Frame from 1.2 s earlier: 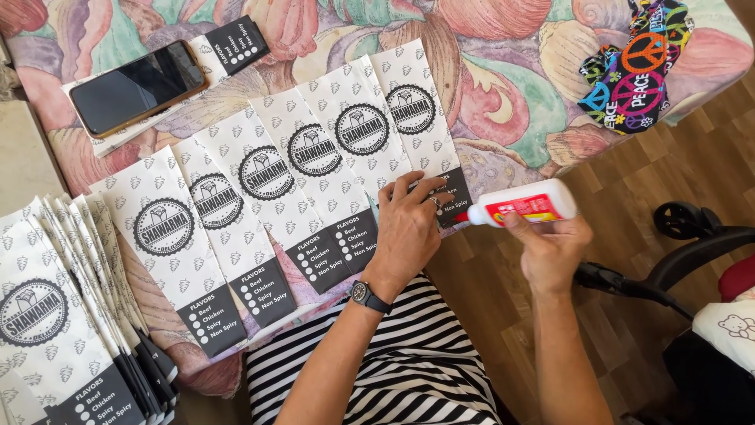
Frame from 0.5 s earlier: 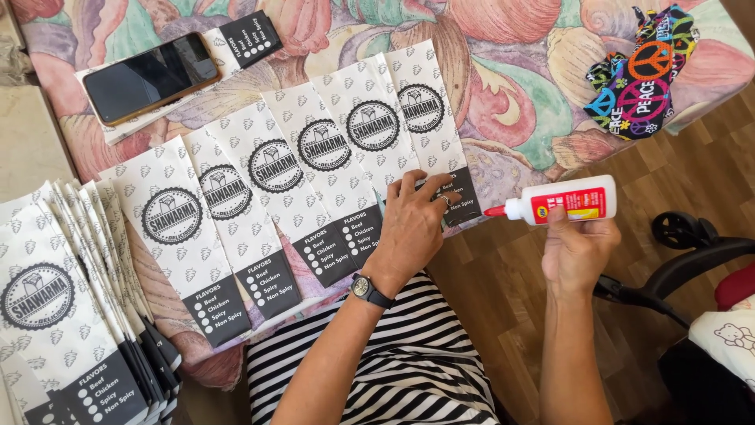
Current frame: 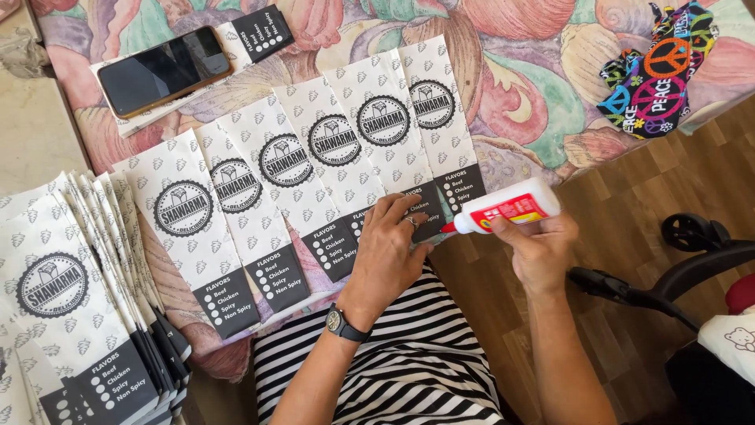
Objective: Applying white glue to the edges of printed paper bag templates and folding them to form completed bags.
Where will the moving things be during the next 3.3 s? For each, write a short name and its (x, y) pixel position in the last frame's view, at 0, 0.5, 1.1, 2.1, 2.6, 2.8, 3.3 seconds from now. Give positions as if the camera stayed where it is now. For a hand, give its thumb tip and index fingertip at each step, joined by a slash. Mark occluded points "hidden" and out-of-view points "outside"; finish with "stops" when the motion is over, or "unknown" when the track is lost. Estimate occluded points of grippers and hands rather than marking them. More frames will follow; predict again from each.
white glue bottle with red tip: (507, 208) (509, 210) (503, 212) (432, 235) (447, 231) (443, 234) (460, 225)
left hand: (425, 247)/(423, 222) (426, 238)/(424, 220) (401, 226)/(424, 223) (385, 278)/(376, 243) (374, 250)/(378, 243) (367, 248)/(377, 245) (344, 254)/(348, 251)
right hand: (491, 222)/(517, 196) (496, 225)/(519, 200) (488, 224)/(512, 199) (423, 254)/(434, 225) (437, 251)/(452, 220) (433, 252)/(450, 221) (448, 242)/(467, 211)

